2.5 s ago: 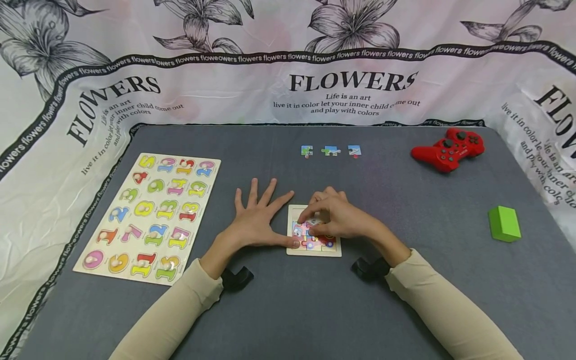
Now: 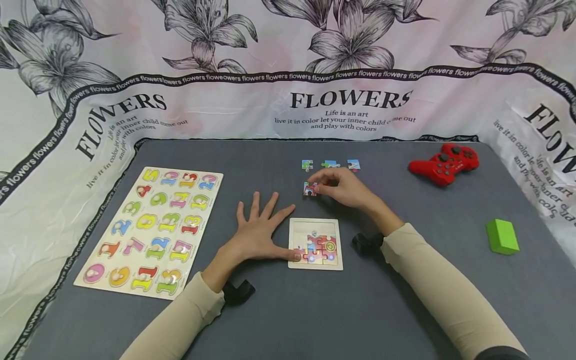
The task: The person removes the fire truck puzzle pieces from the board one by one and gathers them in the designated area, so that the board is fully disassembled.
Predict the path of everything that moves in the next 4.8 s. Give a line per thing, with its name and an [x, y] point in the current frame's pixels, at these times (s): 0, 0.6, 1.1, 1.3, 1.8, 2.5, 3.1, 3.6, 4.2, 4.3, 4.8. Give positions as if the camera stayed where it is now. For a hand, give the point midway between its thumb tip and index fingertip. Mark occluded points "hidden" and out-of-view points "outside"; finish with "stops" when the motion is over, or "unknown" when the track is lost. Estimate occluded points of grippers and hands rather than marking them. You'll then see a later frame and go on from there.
right hand: [316, 186] [314, 182] [316, 187] [317, 189] [315, 185] [315, 182] [331, 192] [333, 211] [322, 235] stops

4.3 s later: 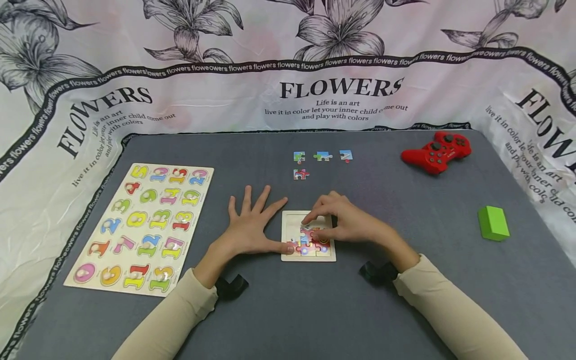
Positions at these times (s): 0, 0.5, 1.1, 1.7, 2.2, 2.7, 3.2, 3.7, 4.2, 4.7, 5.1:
red and blue jigsaw piece: [306, 235] [309, 235] [308, 235] [308, 234] [309, 234] [309, 233] [310, 232] [315, 220] [329, 189] [326, 180] [325, 178]
right hand: [313, 231] [313, 232] [312, 231] [312, 231] [310, 234] [310, 235] [311, 232] [319, 217] [333, 188] [329, 180] [327, 177]

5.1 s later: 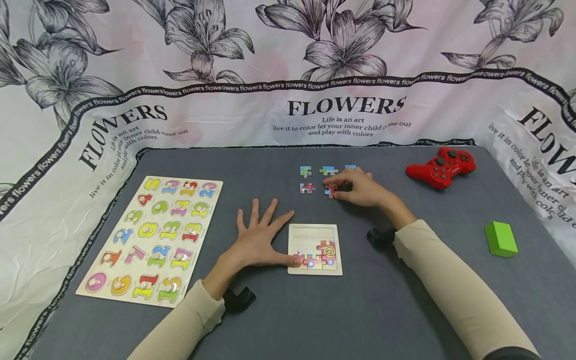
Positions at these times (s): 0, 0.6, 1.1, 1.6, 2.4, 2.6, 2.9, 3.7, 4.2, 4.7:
right hand: [333, 189] [331, 187] [330, 188] [336, 186] [329, 233] [329, 241] [330, 247] stops

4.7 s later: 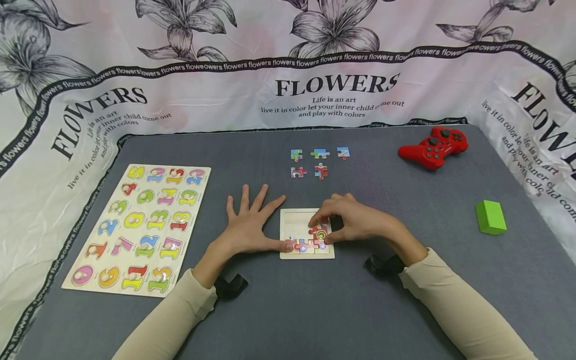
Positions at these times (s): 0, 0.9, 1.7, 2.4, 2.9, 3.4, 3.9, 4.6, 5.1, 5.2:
red jigsaw piece with yellow hose coil: [320, 233] [328, 211] [347, 180] [344, 173] stops
right hand: [321, 235] [331, 212] [350, 182] [347, 173] [347, 171] [352, 172] [351, 171] [348, 172] [333, 197] [329, 202]

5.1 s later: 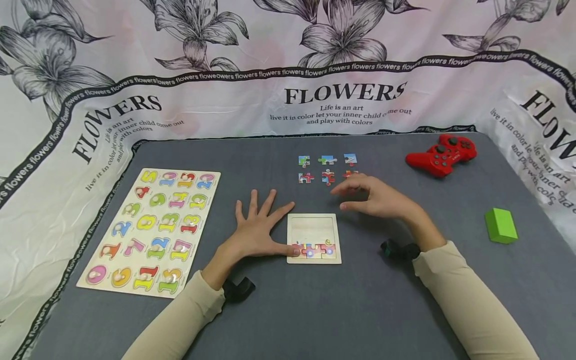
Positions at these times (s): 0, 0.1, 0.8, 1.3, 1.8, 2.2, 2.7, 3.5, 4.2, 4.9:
red and tan corner jigsaw piece: [301, 249] [301, 249] [301, 249] [301, 249] [300, 247] [299, 247] [299, 247] [300, 246] [300, 245] [304, 230]
right hand: [340, 202] [336, 207] [312, 237] [308, 244] [308, 244] [308, 244] [309, 243] [306, 251] [303, 250] [308, 233]

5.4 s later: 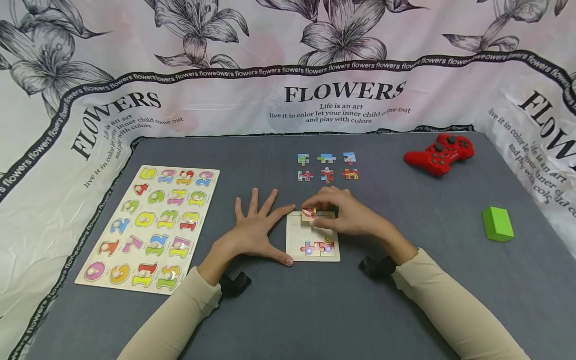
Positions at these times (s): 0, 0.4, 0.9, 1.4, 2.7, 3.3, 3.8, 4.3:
red and tan corner jigsaw piece: [309, 214] [312, 203] [306, 197] stops
right hand: [312, 217] [315, 206] [309, 198] [314, 198] [321, 199] [323, 222] [319, 240] [320, 243]

